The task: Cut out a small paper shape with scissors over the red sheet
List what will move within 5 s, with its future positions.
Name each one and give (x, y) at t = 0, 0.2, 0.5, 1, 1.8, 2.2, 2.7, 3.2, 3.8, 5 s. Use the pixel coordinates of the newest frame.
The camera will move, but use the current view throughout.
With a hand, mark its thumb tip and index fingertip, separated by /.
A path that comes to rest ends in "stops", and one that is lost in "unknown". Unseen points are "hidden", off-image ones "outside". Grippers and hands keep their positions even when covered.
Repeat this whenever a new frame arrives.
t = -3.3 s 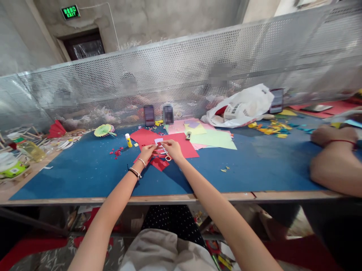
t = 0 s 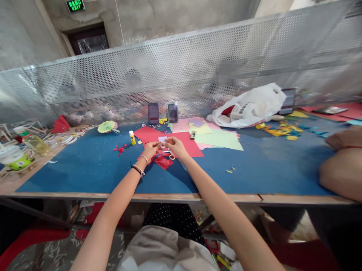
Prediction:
right hand: (163, 143)/(166, 141) (164, 142)/(165, 143) (165, 141)/(166, 142) (165, 140)/(164, 142) (165, 141)/(163, 144) (161, 144)/(163, 143) (165, 139)/(165, 140) (169, 136)/(165, 140) (168, 137)/(164, 142) (167, 144)/(164, 143)

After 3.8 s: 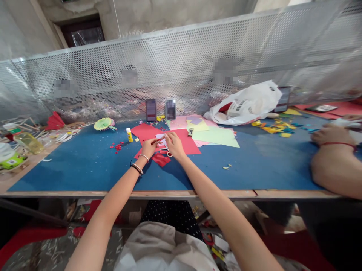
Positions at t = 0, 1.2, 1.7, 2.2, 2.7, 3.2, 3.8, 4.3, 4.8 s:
right hand: (166, 134)/(161, 139) (164, 141)/(162, 140) stops

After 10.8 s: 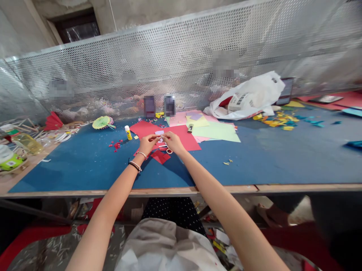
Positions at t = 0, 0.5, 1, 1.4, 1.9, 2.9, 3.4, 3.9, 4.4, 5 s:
left hand: (161, 138)/(160, 137) (160, 137)/(158, 137) (157, 134)/(157, 135) (158, 135)/(158, 137) (160, 136)/(160, 138) (154, 132)/(154, 134) stops
right hand: (162, 136)/(160, 138) (160, 137)/(159, 139) (162, 135)/(160, 137) (163, 135)/(160, 134) (162, 137)/(161, 136) (165, 132)/(165, 133) stops

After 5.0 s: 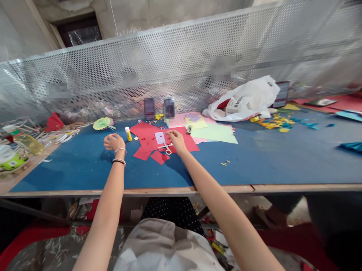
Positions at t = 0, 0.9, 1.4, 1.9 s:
left hand: (116, 133)/(116, 133) (152, 138)/(147, 131) (152, 146)/(152, 141) unknown
right hand: (168, 133)/(166, 135) (159, 152)/(158, 141) (153, 154)/(151, 147) (171, 140)/(173, 134)

